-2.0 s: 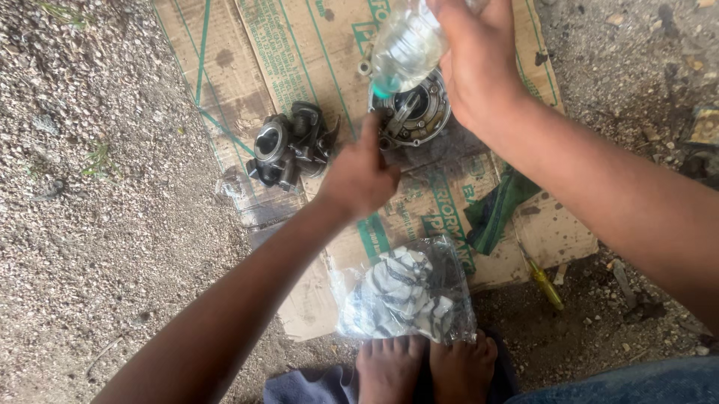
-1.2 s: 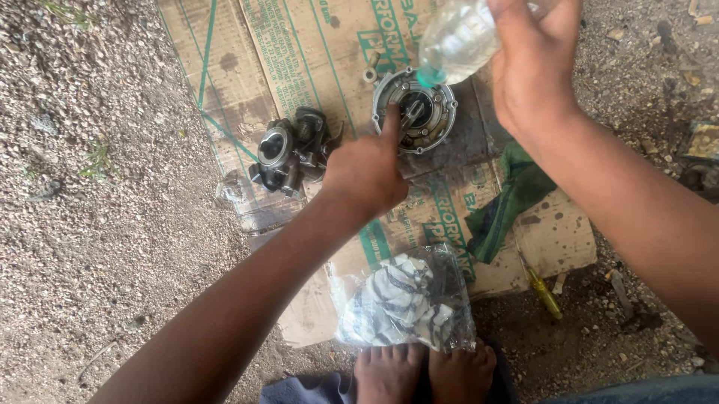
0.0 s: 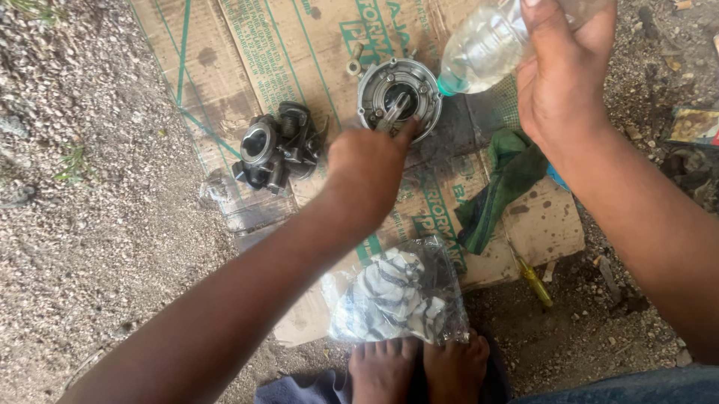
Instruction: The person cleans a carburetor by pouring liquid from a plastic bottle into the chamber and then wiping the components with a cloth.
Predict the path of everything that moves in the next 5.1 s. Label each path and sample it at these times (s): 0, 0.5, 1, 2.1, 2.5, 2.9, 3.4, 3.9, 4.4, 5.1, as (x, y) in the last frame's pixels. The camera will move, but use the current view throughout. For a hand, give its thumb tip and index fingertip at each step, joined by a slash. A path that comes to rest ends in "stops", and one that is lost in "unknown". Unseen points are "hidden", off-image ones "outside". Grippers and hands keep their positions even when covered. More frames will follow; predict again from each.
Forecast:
clear plastic bottle with green cap: (511, 34) (513, 46) (496, 44) (688, 68) (692, 47) stops
round silver carburetor chamber: (399, 101) (399, 101) (399, 101) (407, 112) (402, 149) (447, 197) (491, 152) (468, 156) (552, 122) (429, 134)
left hand: (364, 182)/(409, 115) (397, 199)/(408, 123) (398, 205)/(405, 128) (389, 130)/(359, 92) (369, 143)/(358, 113) (411, 193)/(406, 134) (361, 194)/(362, 176) (360, 210)/(365, 197) (377, 224)/(356, 167) (384, 100)/(363, 91)
right hand: (533, 1)/outside (517, 19)/outside (521, 11)/outside (712, 27)/(627, 48) (700, 76)/(633, 97) (505, 165)/(492, 127) (548, 121)/(523, 104) (510, 129)/(491, 105) (601, 56)/(553, 24) (484, 81)/(463, 68)

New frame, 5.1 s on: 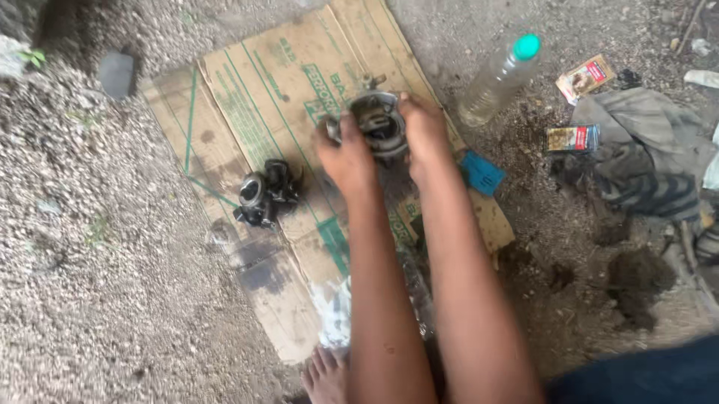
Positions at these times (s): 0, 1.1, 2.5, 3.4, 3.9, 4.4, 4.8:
round silver carburetor chamber: (375, 127) (391, 129) (397, 130) (406, 112) (413, 133) (417, 115) (424, 89)
left hand: (343, 112)/(328, 114) (283, 129)/(294, 121) (316, 143)/(327, 134) (319, 148)/(328, 139) (316, 150)/(325, 140) stops
right hand: (403, 94)/(390, 93) (416, 95)/(404, 92) (430, 107)/(409, 97) (444, 100)/(431, 84) (436, 92)/(419, 95) (447, 91)/(435, 74) (451, 96)/(437, 85)

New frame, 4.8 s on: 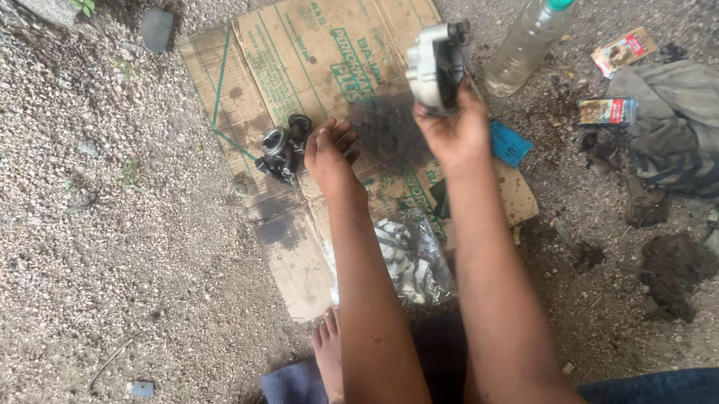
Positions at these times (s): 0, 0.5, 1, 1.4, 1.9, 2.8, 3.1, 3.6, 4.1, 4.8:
round silver carburetor chamber: (436, 68) (440, 101) (401, 66) (406, 128) (428, 77) (420, 85) (423, 165) (451, 70) (438, 161) (435, 104)
right hand: (464, 75)/(450, 64) (463, 64)/(443, 59) (439, 52)/(414, 51) (411, 101)/(395, 94) (456, 80)/(442, 67) (469, 56)/(441, 46) (418, 121)/(408, 128) (501, 58)/(488, 36) (441, 114)/(429, 113) (455, 80)/(436, 78)

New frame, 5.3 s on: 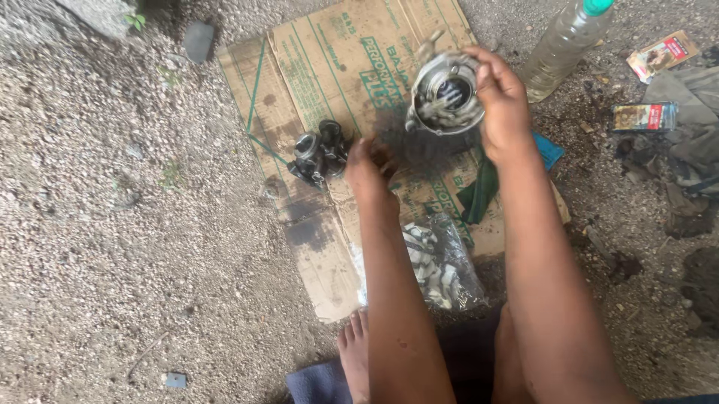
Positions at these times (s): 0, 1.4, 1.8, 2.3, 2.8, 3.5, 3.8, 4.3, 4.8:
round silver carburetor chamber: (448, 94) (393, 139) (407, 145) (409, 132) (417, 131) (415, 128) (410, 128) (400, 147) (404, 149)
left hand: (363, 136)/(372, 132) (321, 134)/(348, 134) (371, 96)/(381, 121) (400, 71)/(393, 105) (415, 70)/(403, 108) (333, 103)/(381, 101) (330, 105)/(363, 100) (328, 98)/(372, 133) (344, 84)/(381, 143)
right hand: (475, 66)/(460, 53) (460, 106)/(419, 113) (446, 131)/(420, 119) (442, 132)/(430, 128) (443, 131)/(430, 125) (450, 128)/(431, 115) (455, 129)/(431, 116) (467, 117)/(436, 110) (461, 119)/(429, 114)

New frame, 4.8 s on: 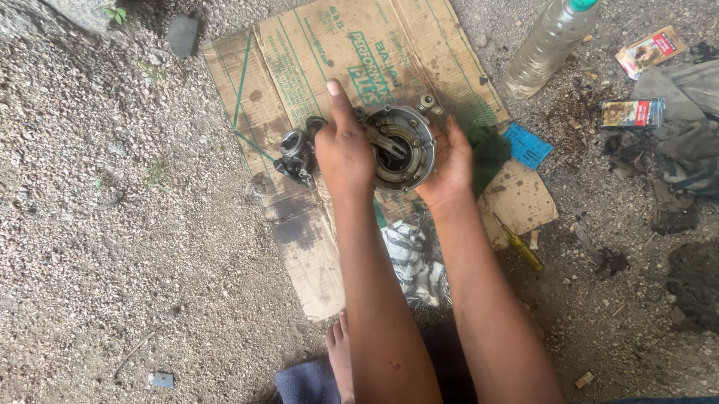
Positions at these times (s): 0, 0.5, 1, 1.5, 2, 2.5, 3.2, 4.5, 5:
round silver carburetor chamber: (394, 148) (395, 150) (395, 147) (399, 135) (407, 121) (397, 123) (402, 134) (401, 134) (409, 133)
left hand: (330, 82)/(370, 142) (334, 83)/(370, 144) (329, 84)/(365, 141) (354, 64)/(371, 120) (366, 49)/(379, 102) (304, 82)/(345, 98) (330, 109)/(366, 117) (372, 91)/(370, 126) (397, 82)/(387, 117)
right hand: (454, 116)/(421, 111) (455, 115)/(417, 110) (454, 116)/(421, 110) (449, 120)/(424, 108) (441, 124)/(418, 112) (461, 108)/(420, 101) (446, 116)/(426, 114) (441, 123)/(419, 104) (439, 128)/(417, 126)

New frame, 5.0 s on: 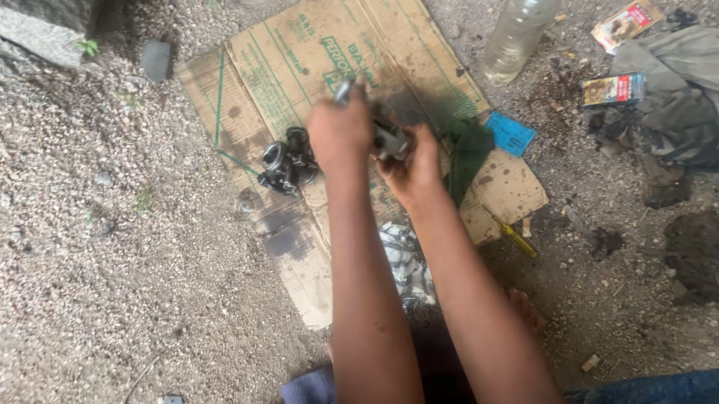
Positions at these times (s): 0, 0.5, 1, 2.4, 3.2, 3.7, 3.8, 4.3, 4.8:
round silver carburetor chamber: (383, 132) (385, 143) (408, 75) (378, 158) (391, 150) (369, 164) (368, 164) (375, 163) (376, 161)
left hand: (362, 84)/(358, 119) (351, 104)/(342, 136) (436, 65)/(400, 89) (344, 120)/(361, 135) (395, 123)/(390, 112) (326, 140)/(344, 138) (324, 141)/(342, 138) (339, 133)/(358, 134) (341, 132)/(357, 127)
right hand: (413, 124)/(392, 124) (419, 126)/(401, 131) (414, 112)/(399, 101) (452, 106)/(439, 120) (440, 119)/(416, 89) (450, 92)/(438, 92) (458, 80)/(438, 84) (371, 115)/(380, 135) (383, 93)/(360, 124)

